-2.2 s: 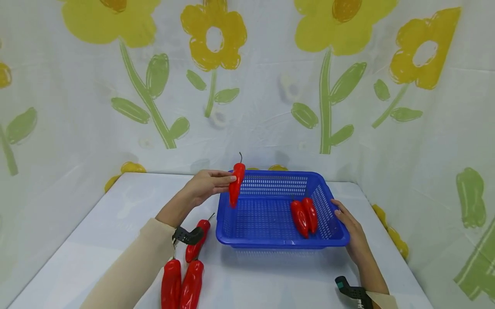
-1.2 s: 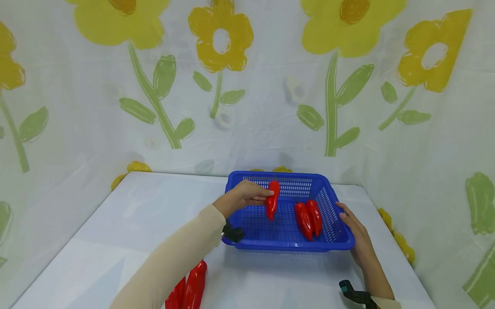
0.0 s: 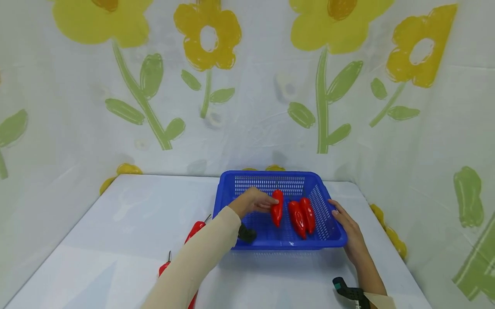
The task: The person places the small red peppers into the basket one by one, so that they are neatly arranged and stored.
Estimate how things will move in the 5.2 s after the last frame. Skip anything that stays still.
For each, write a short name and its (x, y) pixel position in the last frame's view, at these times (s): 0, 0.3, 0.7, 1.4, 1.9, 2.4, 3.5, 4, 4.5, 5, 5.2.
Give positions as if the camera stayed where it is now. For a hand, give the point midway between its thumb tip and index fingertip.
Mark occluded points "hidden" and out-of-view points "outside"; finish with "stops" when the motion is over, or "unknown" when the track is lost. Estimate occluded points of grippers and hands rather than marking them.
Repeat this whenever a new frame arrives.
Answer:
small red pepper: (277, 208) (279, 212) (283, 215) stops
left hand: (274, 201) (275, 206) (279, 209) (280, 206) (298, 198) (283, 194) (218, 192) (192, 195) (192, 207) (190, 223) (192, 227)

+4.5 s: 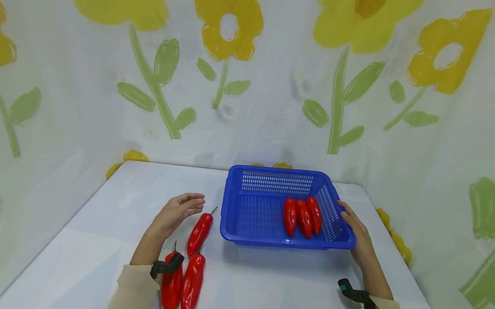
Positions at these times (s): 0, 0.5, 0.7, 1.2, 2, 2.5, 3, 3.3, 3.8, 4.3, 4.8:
small red pepper: (200, 233) (200, 233) (200, 233) (199, 234) (200, 226) (202, 213) (213, 196) (224, 188) (244, 186) (257, 189) (269, 194)
left hand: (201, 200) (198, 216) (199, 219) (199, 227) (198, 218) (197, 204) (208, 187) (219, 179) (240, 178) (254, 181) (268, 187)

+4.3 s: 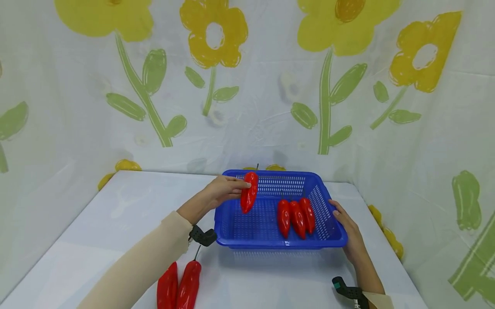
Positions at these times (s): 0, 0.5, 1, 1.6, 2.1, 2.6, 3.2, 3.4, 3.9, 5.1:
small red pepper: (249, 192) (261, 196) (267, 201) (270, 205) (270, 211) (272, 216) stops
left hand: (247, 185) (260, 190) (266, 194) (267, 199) (268, 205) (269, 208) (271, 194) (271, 189) (250, 184) (168, 230)

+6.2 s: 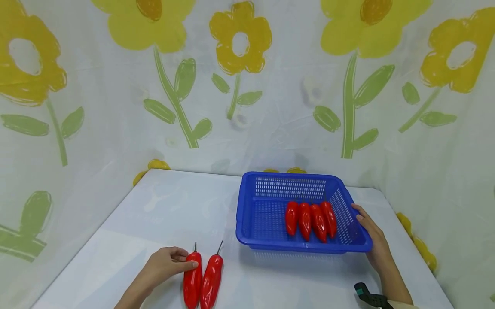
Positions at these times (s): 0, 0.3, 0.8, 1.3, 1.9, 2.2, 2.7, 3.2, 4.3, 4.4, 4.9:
small red pepper: (193, 279) (188, 277) (192, 265) (205, 241) (238, 207) (252, 197) (262, 194) (270, 201) (281, 217) stops
left hand: (190, 263) (189, 261) (190, 251) (199, 226) (232, 195) (246, 184) (258, 182) (269, 189) (279, 205) stops

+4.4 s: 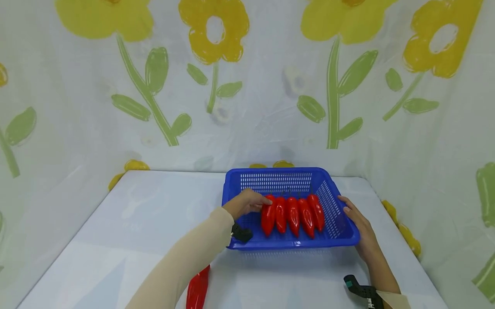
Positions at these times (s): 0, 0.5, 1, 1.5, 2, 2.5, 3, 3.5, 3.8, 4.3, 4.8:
small red pepper: (197, 288) (197, 288) (197, 288) (197, 288) (197, 288) (197, 288) (197, 288) (197, 288) (198, 289) (192, 259) (211, 223)
left hand: (265, 202) (264, 201) (259, 199) (257, 183) (230, 185) (189, 221) (190, 264) (195, 272) (196, 274) (186, 242) (203, 209)

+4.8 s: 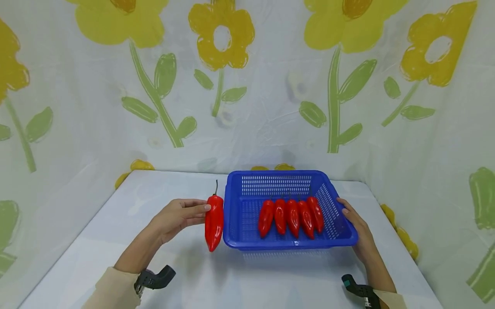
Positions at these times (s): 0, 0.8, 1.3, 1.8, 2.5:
small red pepper: (214, 221) (247, 200) (256, 206) (255, 209) (257, 217)
left hand: (208, 207) (242, 187) (251, 194) (252, 198) (251, 204)

